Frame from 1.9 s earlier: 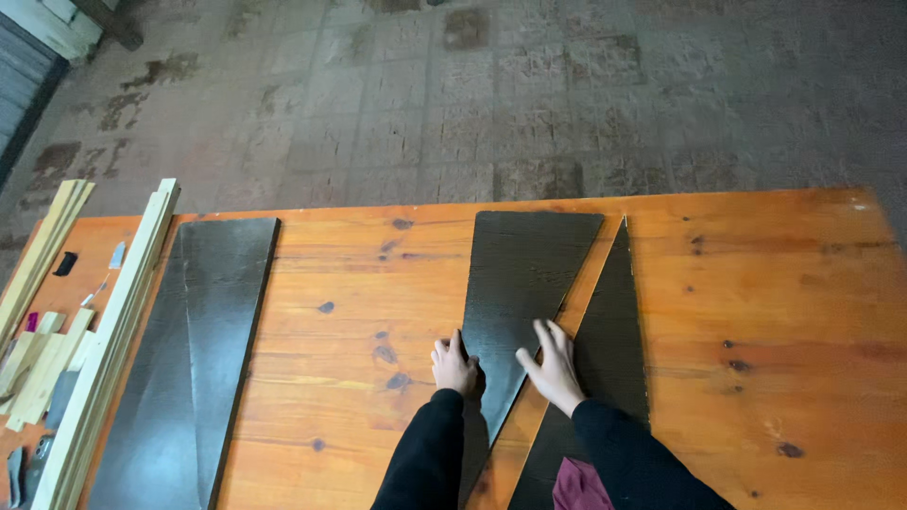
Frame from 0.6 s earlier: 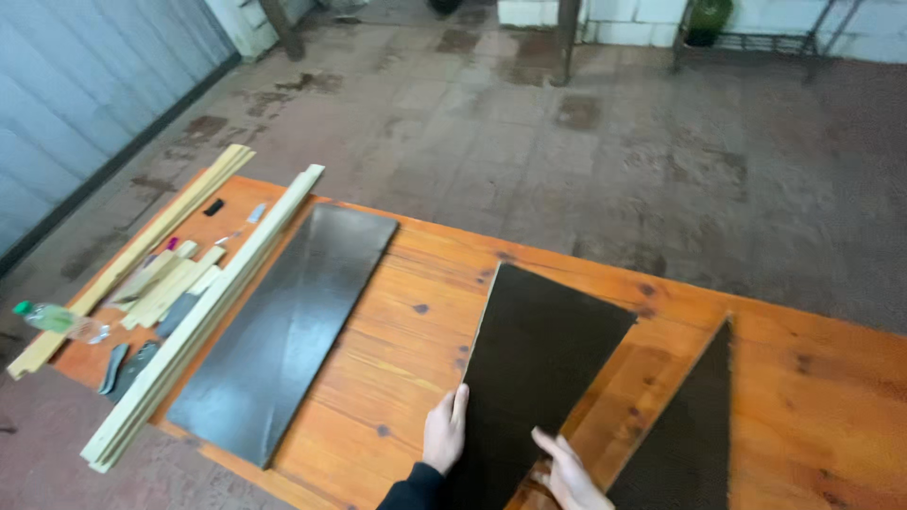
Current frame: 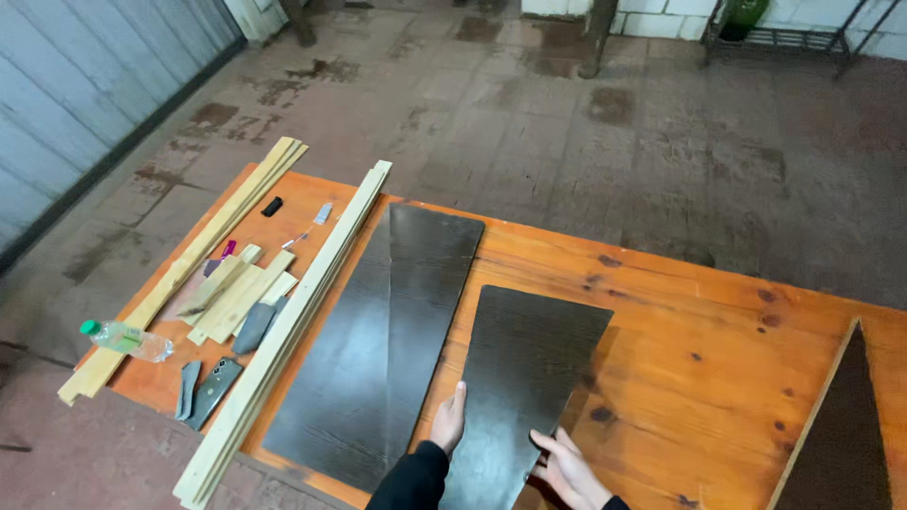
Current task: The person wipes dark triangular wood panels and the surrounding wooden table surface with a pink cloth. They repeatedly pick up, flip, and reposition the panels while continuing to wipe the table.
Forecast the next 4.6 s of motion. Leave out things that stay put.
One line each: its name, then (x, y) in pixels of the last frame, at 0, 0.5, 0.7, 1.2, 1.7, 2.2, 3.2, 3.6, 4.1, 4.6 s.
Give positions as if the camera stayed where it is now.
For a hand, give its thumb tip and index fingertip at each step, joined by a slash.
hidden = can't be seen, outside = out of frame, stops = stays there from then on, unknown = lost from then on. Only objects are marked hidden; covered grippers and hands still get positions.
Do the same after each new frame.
dark triangular wood panel: (519, 385) (495, 375) (488, 363) (491, 324) (492, 312) stops
left hand: (461, 382)/(474, 407) (449, 355)/(464, 372) (449, 340)/(463, 357) (448, 373)/(450, 364) (436, 487)/(406, 482) (426, 486)/(403, 480) (435, 390)/(422, 356) (436, 392)/(429, 358) stops
right hand: (530, 431)/(533, 420) (509, 403)/(516, 391) (493, 410)/(510, 404) (484, 380)/(518, 362) (486, 373)/(518, 352) stops

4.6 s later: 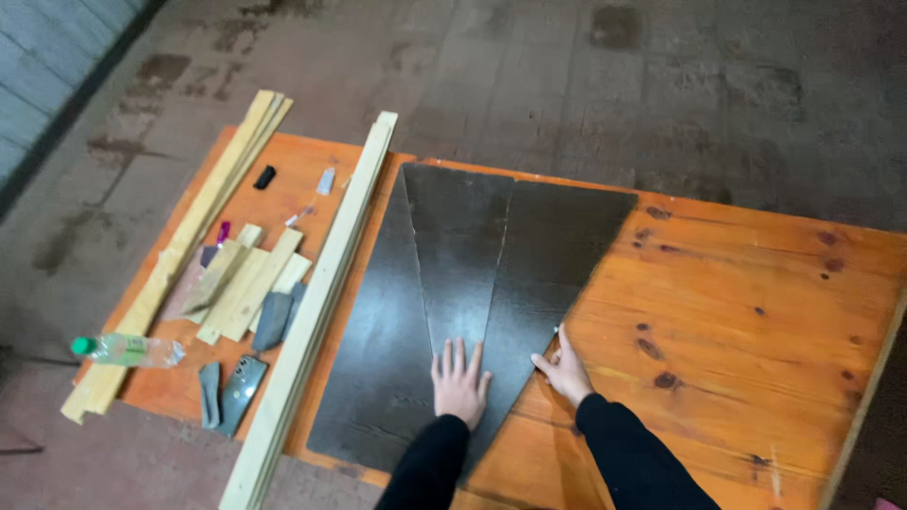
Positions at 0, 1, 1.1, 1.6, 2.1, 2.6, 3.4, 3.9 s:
dark triangular wood panel: (879, 432) (879, 432) (879, 432) (879, 432) (879, 432) (879, 432) (879, 432) outside
pink cloth: (886, 506) (886, 506) (886, 506) (886, 506) (886, 506) (886, 506) outside (850, 479)
left hand: (491, 371)/(479, 339) (491, 383)/(480, 350) (491, 383)/(479, 350) (492, 386)/(481, 353) outside/(620, 469) outside outside outside
right hand: (533, 355)/(564, 322) (527, 364)/(560, 327) (527, 364)/(560, 328) (528, 372)/(554, 337) (655, 497)/(653, 466) outside outside outside

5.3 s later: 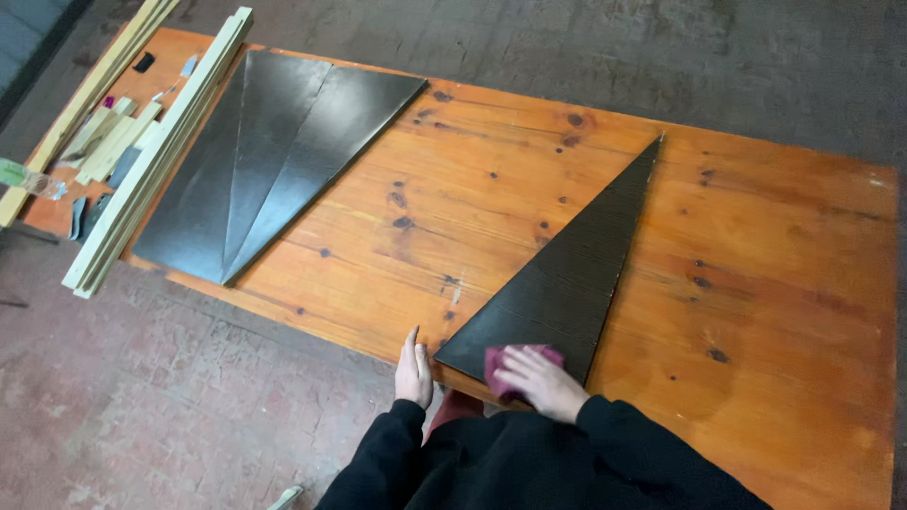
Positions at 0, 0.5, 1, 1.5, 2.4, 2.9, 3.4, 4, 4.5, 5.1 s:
pink cloth: (520, 368) (476, 371) (571, 319) (533, 338) (594, 221) (629, 199) (650, 153) (589, 213) (617, 230) (585, 272)
left hand: (418, 344)/(415, 326) (424, 353)/(424, 334) (493, 375)/(499, 341) (496, 336)/(495, 327) (579, 300)/(582, 265) (578, 303)/(582, 266) (578, 298)/(582, 263) (578, 299)/(585, 265) (576, 316)/(586, 291) (576, 319)/(583, 306)
right hand: (527, 386)/(493, 372) (472, 400)/(453, 383) (564, 337)/(556, 309) (519, 356)/(506, 330) (581, 223)/(579, 199) (617, 198)/(618, 178) (633, 148)/(645, 132) (566, 220)/(570, 195) (607, 237)/(602, 215) (572, 284)/(562, 262)

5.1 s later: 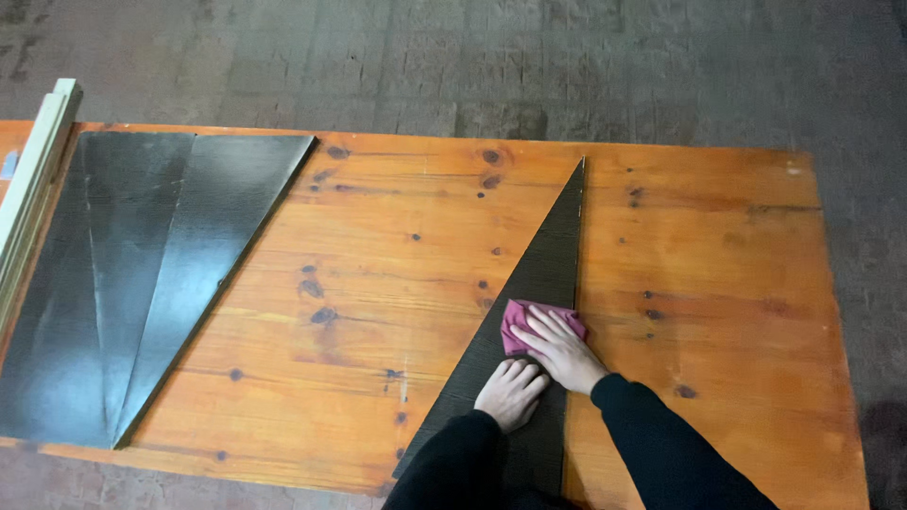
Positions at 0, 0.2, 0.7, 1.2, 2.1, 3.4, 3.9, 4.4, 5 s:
dark triangular wood panel: (513, 382) (513, 382) (513, 382) (513, 382) (513, 382) (514, 383) (513, 382) (512, 385) (428, 359)
pink cloth: (539, 327) (553, 317) (489, 375) (538, 406) (513, 464) (620, 440) stops
left hand: (541, 394)/(545, 379) (506, 440)/(516, 409) (476, 469)/(452, 428) (468, 470)/(444, 428) (414, 457)/(425, 433) (462, 386)/(450, 360) (486, 359)/(462, 344) (489, 332)/(474, 337) (344, 362)/(355, 365)
right hand: (529, 351)/(512, 328) (545, 341)/(534, 314) (477, 408)/(461, 380) (527, 445)/(512, 416) (504, 495)/(479, 465) (592, 437)/(620, 419) (534, 372)/(563, 363) (548, 363)/(559, 364) (463, 355)/(481, 346)

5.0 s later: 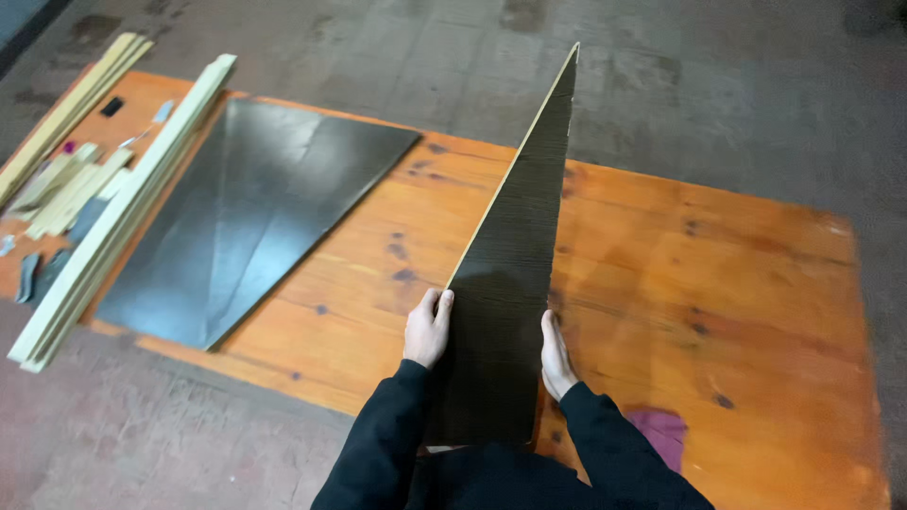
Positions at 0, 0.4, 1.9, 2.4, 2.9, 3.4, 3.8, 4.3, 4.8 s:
dark triangular wood panel: (507, 315) (395, 301) (343, 295) (341, 287) (338, 285) (354, 293) (352, 297) (345, 298) (342, 295)
left hand: (450, 292)/(451, 302) (341, 273)/(348, 272) (262, 283)/(276, 264) (275, 300)/(277, 271) (279, 301)/(280, 272) (278, 303)/(280, 273) (284, 311)/(289, 277) (282, 313)/(287, 280) (277, 316)/(281, 286)
right hand: (547, 307)/(553, 315) (424, 291)/(441, 280) (374, 282)/(389, 271) (374, 271)/(389, 263) (360, 271)/(389, 267) (379, 278)/(404, 275) (372, 296)/(401, 272) (366, 297)/(395, 273) (359, 302)/(390, 282)

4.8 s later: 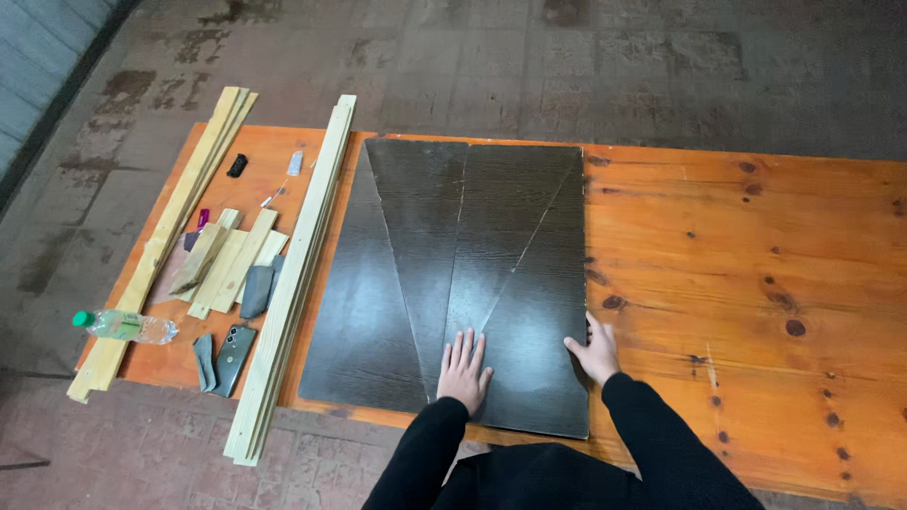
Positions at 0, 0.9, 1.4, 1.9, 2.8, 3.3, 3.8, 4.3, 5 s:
pink cloth: outside outside outside (805, 402) (627, 343) (675, 410) (657, 308) (716, 357) (634, 302)
left hand: (494, 368)/(485, 334) (602, 422)/(618, 381) (716, 432)/(712, 391) (729, 423)/(736, 385) (621, 381)/(625, 347) (621, 328)/(615, 302) (618, 328)/(612, 303) (649, 301)/(636, 277) (644, 303)/(622, 278)
right hand: (565, 339)/(587, 311) (691, 401)/(688, 387) outside (848, 426)/(844, 401) (642, 362)/(621, 337) (694, 416)/(661, 396) (664, 309)/(648, 290) (738, 351)/(708, 334) (658, 301)/(643, 298)

